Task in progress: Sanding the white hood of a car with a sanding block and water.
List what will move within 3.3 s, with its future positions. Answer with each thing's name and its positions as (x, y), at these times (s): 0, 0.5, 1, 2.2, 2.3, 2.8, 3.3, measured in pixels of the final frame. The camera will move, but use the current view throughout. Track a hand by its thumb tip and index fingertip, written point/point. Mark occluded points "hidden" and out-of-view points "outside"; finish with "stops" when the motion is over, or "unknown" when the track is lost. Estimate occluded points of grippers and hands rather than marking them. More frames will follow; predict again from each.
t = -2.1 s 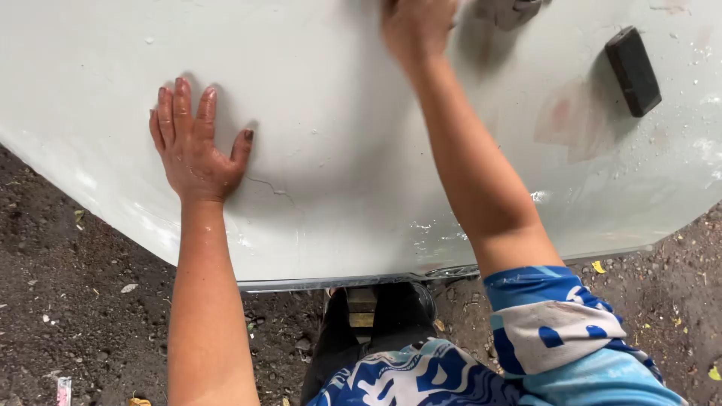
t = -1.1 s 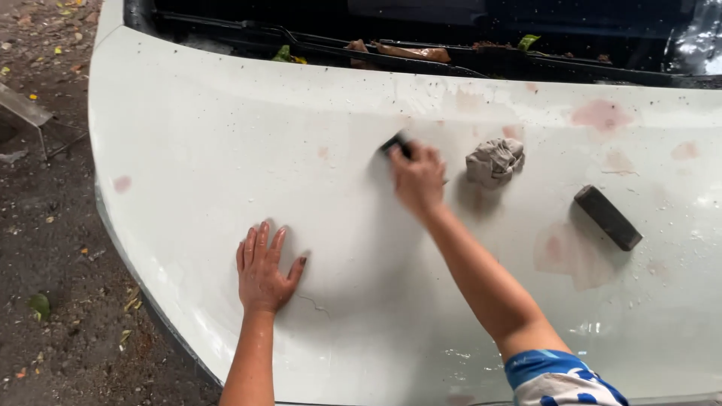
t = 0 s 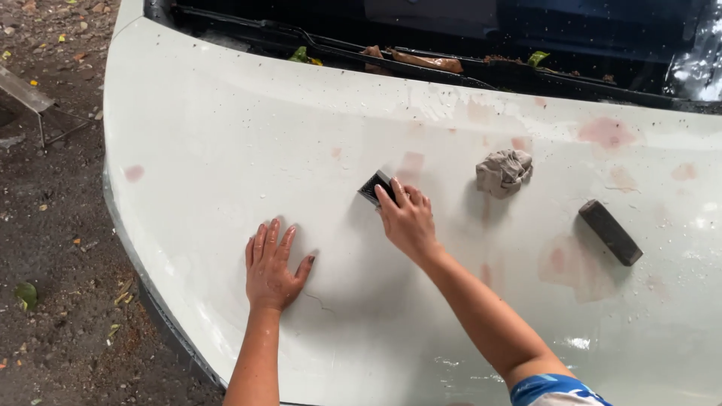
black sanding block wrapped in sandpaper: (388, 197) (410, 150) (409, 158) (402, 170) (409, 165) (417, 190) (404, 232)
left hand: (311, 255)/(293, 226) (310, 255)/(292, 227) (311, 254)/(293, 226) (307, 254)/(289, 225) (306, 253)/(289, 224) (309, 248)/(293, 221) (393, 244)/(384, 219)
right hand: (384, 199)/(382, 180) (400, 166)/(400, 148) (401, 173)/(402, 152) (401, 171)/(397, 156) (403, 175)/(398, 159) (407, 206)/(404, 185) (402, 261)/(422, 223)

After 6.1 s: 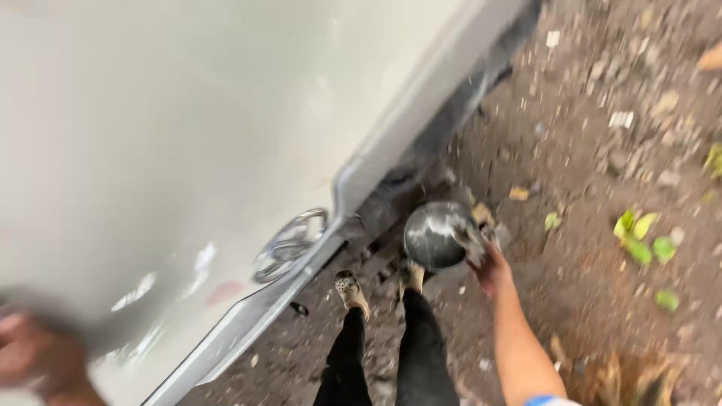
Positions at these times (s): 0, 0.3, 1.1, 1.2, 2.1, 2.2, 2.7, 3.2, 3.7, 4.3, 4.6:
black sanding block wrapped in sandpaper: (17, 321) (45, 235) outside outside outside outside outside outside outside outside outside
crumpled gray rag: (478, 237) (509, 282) outside outside outside outside outside outside outside outside outside
left hand: (24, 322)/outside (99, 254)/(19, 230) outside outside outside outside outside outside outside outside outside
right hand: (492, 245)/(482, 239) (552, 281)/(534, 255) outside outside outside outside (9, 28)/outside outside (20, 4)/outside outside outside

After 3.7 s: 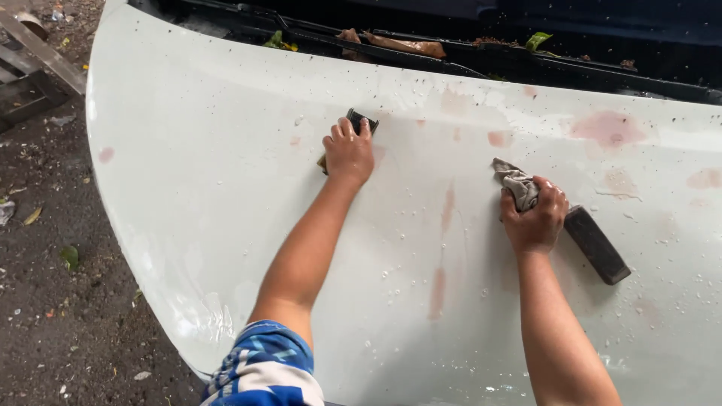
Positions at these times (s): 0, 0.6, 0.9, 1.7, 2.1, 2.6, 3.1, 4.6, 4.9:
black sanding block wrapped in sandpaper: (354, 133) (358, 130) (354, 137) (361, 140) (379, 169) (348, 167) (345, 156) (357, 191) (353, 154)
crumpled gray rag: (518, 186) (520, 188) (525, 183) (519, 205) (512, 227) (511, 229) (513, 224) (518, 232) (515, 225)
left hand: (364, 151)/(365, 126) (360, 142)/(369, 118) (359, 149)/(368, 131) (368, 158)/(373, 135) (377, 175)/(390, 153) (351, 174)/(361, 153) (351, 180)/(361, 157) (359, 196)/(363, 171) (362, 172)/(362, 147)
right hand: (507, 193)/(534, 181) (511, 194)/(539, 182) (514, 194)/(544, 182) (508, 221)/(534, 210) (495, 239)/(527, 230) stops

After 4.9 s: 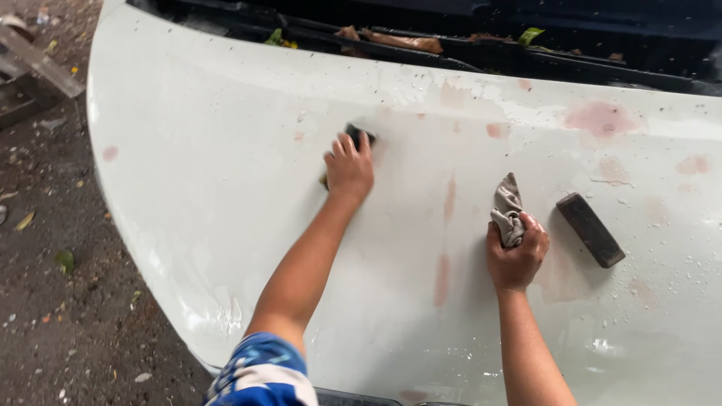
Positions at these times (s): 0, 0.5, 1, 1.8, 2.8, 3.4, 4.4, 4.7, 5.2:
black sanding block wrapped in sandpaper: (353, 148) (359, 167) (356, 129) (386, 147) (353, 132) (361, 129) (352, 175) (365, 186) (350, 150)
left hand: (362, 165)/(362, 141) (371, 167)/(371, 145) (369, 144)/(365, 122) (387, 169)/(393, 143) (360, 151)/(368, 127) (365, 149)/(376, 125) (353, 180)/(365, 159) (364, 189)/(377, 170) (350, 170)/(360, 147)

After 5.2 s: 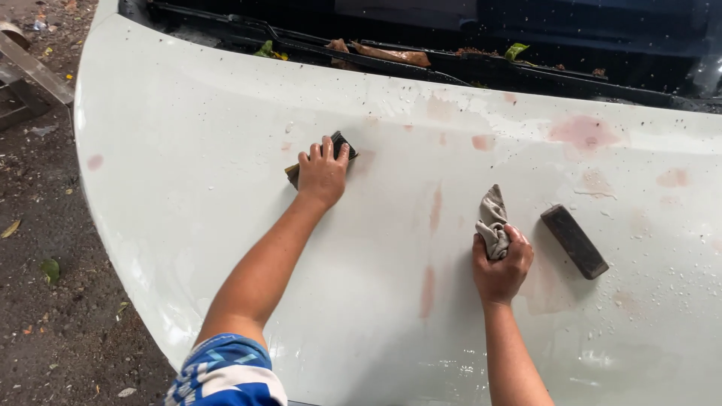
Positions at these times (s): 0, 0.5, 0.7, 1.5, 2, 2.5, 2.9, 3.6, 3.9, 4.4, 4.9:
black sanding block wrapped in sandpaper: (327, 157) (341, 182) (326, 144) (356, 151) (407, 192) (423, 202) stops
crumpled gray rag: (493, 224) (495, 226) (493, 226) (496, 226) (498, 231) (503, 232) (501, 231) (500, 232) (495, 233) (395, 138) (490, 175)
left hand: (334, 176)/(345, 153) (337, 185)/(352, 164) (334, 164)/(349, 142) (363, 165)/(371, 144) (417, 195)/(422, 173) (370, 187)/(343, 155) (436, 225)/(407, 183) (367, 198)/(336, 158) (436, 208)/(410, 165) (414, 183)/(403, 148) (264, 178)/(242, 146)
right hand: (477, 237)/(506, 227) (478, 237)/(506, 228) (477, 239)/(505, 229) (481, 241)/(509, 231) (485, 241)/(512, 231) (490, 240)/(517, 231) (490, 240)/(517, 232) (480, 243)/(516, 226) (476, 245)/(509, 229) (415, 139)/(425, 128) (455, 189)/(496, 172)

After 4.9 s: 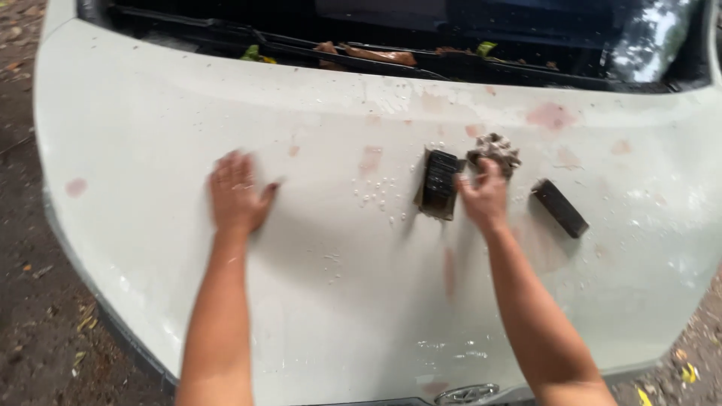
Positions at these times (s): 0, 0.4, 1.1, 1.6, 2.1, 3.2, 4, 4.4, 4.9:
black sanding block wrapped in sandpaper: (439, 182) (380, 171) (397, 134) (403, 141) (381, 167) (368, 141) (389, 143) (383, 151) (369, 162)
left hand: (275, 183)/(245, 153) (222, 214)/(185, 191) (224, 218)/(185, 197) stops
right hand: (457, 173)/(486, 155) (369, 185)/(377, 162) (384, 156)/(384, 135) (392, 155)/(391, 137) (377, 171)/(380, 150) (370, 151)/(369, 131) (381, 160)/(385, 139) (381, 159)/(381, 140) (371, 172)/(375, 152)

